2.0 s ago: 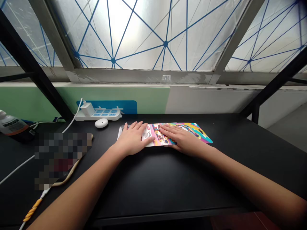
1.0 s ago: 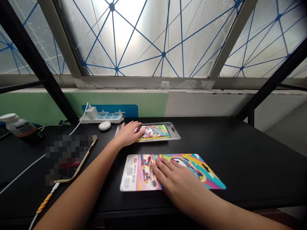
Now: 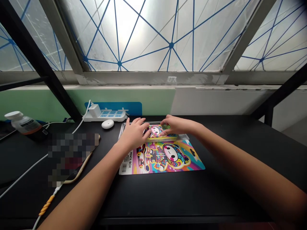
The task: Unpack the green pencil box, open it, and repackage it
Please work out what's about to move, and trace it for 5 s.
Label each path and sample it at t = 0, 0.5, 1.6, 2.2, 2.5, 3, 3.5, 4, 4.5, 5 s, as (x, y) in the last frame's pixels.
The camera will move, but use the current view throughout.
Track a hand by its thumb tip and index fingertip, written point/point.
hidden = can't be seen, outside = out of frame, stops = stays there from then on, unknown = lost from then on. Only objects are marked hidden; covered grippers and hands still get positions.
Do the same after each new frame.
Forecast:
green cartoon pencil box: (152, 132) (153, 129) (163, 160) (158, 157) (159, 162) (160, 157) stops
left hand: (150, 130)/(150, 126) (151, 131)/(144, 121) (139, 171)/(126, 134) (140, 163)/(138, 150) (140, 166)/(138, 154) (133, 158)/(141, 156) (140, 169)/(136, 143) (140, 170)/(132, 138) stops
right hand: (160, 136)/(161, 127) (167, 131)/(166, 128) (184, 136)/(186, 141) (183, 164)/(182, 159) (178, 167)/(176, 154) (182, 142)/(187, 146) (166, 147)/(173, 148) (169, 142)/(173, 146) (168, 143)/(171, 146) (166, 140)/(170, 145)

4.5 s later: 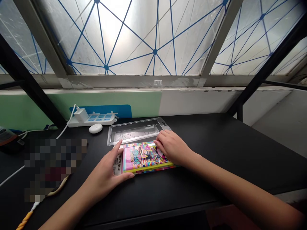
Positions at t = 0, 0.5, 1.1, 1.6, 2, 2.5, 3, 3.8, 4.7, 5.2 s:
colorful printed backing card: (151, 158) (151, 158) (151, 158) (151, 158) (151, 158) (151, 158) (151, 158) (149, 151) (146, 159) (174, 133)
clear plastic blister tray: (139, 131) (139, 131) (139, 131) (139, 131) (139, 131) (139, 131) (139, 131) (139, 128) (134, 131) (129, 138)
green cartoon pencil box: (149, 158) (149, 157) (148, 157) (152, 159) (153, 158) (155, 156) (152, 152) (138, 129) (133, 131) (128, 138)
left hand: (129, 170)/(121, 140) (130, 170)/(122, 139) (132, 171)/(131, 151) (117, 173)/(121, 150) (121, 163)/(123, 148) (124, 166)/(123, 144) (139, 169)/(144, 143) (134, 132)/(138, 126) (138, 130)/(137, 129) (140, 135)/(138, 133)
right hand: (155, 142)/(159, 145) (154, 139)/(158, 144) (154, 137)/(161, 145) (184, 201)/(167, 170) (187, 176)/(174, 146) (177, 164)/(175, 140) (171, 155)/(168, 134) (155, 141)/(156, 143) (152, 143)/(158, 141) (169, 123)/(174, 128)

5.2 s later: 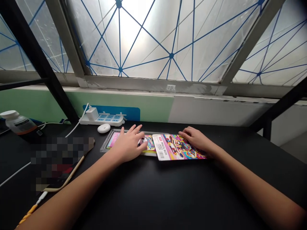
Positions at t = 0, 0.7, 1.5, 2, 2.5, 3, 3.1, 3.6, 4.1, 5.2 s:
colorful printed backing card: (185, 146) (200, 149) (191, 152) (197, 149) (157, 149) (160, 144) (162, 143) (156, 152) (155, 154) (156, 138)
clear plastic blister tray: (135, 143) (136, 146) (144, 150) (160, 151) hidden hidden hidden (155, 142) (153, 143) hidden
green cartoon pencil box: (134, 142) (136, 145) (143, 150) (158, 150) hidden hidden hidden (155, 142) (154, 143) hidden
left hand: (147, 142)/(145, 140) (152, 145)/(149, 135) (158, 141)/(158, 136) (140, 125)/(144, 128) (141, 127)/(143, 131) (150, 141)/(144, 130) (150, 139)/(143, 131) (154, 150)/(146, 143) (151, 151)/(148, 135) (151, 148)/(147, 133)
right hand: (179, 132)/(185, 139) (177, 140)/(183, 142) (169, 138)/(174, 142) (185, 148)/(179, 137) (138, 148)/(140, 133) (170, 136)/(176, 134) (171, 137)/(178, 135) (168, 151)/(166, 149) (169, 147)/(167, 149) (162, 154)/(157, 139)

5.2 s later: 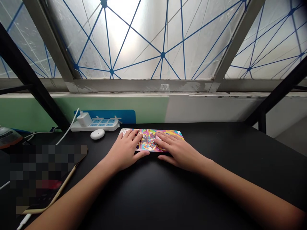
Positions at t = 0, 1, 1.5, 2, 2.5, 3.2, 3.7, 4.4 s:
colorful printed backing card: (153, 141) (156, 144) (171, 144) (185, 147) (178, 144) (183, 142) (190, 143) (179, 170)
clear plastic blister tray: hidden hidden hidden (149, 148) (140, 147) (131, 146) (128, 143) (132, 142)
green cartoon pencil box: hidden hidden hidden (144, 148) (139, 147) (130, 145) (127, 142) (130, 141)
left hand: (148, 151)/(143, 135) (149, 158)/(144, 134) (149, 158)/(144, 135) (150, 162)/(145, 137) (151, 153)/(146, 135) (148, 151)/(148, 138) (142, 143)/(143, 136) (139, 143)/(146, 138)
right hand: (160, 157)/(154, 141) (167, 161)/(161, 147) (158, 159)/(154, 140) (165, 156)/(169, 151) (154, 167)/(150, 144) (158, 157)/(156, 141) (167, 145)/(157, 140) (154, 191)/(139, 177)

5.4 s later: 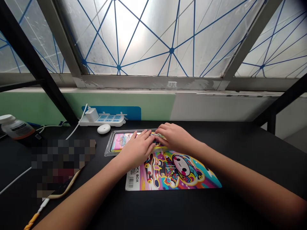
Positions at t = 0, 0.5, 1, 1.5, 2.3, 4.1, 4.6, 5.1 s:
green cartoon pencil box: (140, 141) (140, 142) (141, 142) (141, 140) (162, 170) (166, 185) (157, 183) (166, 183)
left hand: (155, 144)/(157, 138) (155, 143)/(154, 132) (154, 143)/(150, 133) (153, 141)/(149, 127) (179, 176)/(183, 169) unknown
right hand: (157, 139)/(157, 138) (155, 141)/(157, 134) (157, 137)/(160, 135) (159, 134)/(161, 134) (207, 185)/(197, 176) (213, 179)/(190, 163) (219, 192)/(190, 167) (202, 160)/(200, 172)

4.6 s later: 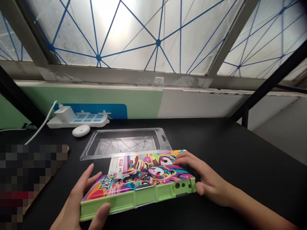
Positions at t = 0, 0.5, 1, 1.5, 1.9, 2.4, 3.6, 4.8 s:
green cartoon pencil box: (140, 191) (150, 189) (144, 192) (139, 187) (139, 185) (137, 191) (146, 183) (145, 156)
right hand: (203, 195)/(175, 167) (188, 159)/(186, 172) (164, 171)/(164, 164) (142, 169)/(146, 168) (146, 163)/(147, 167) (157, 173)/(149, 168) (177, 180)/(173, 153) (175, 168)/(174, 147)

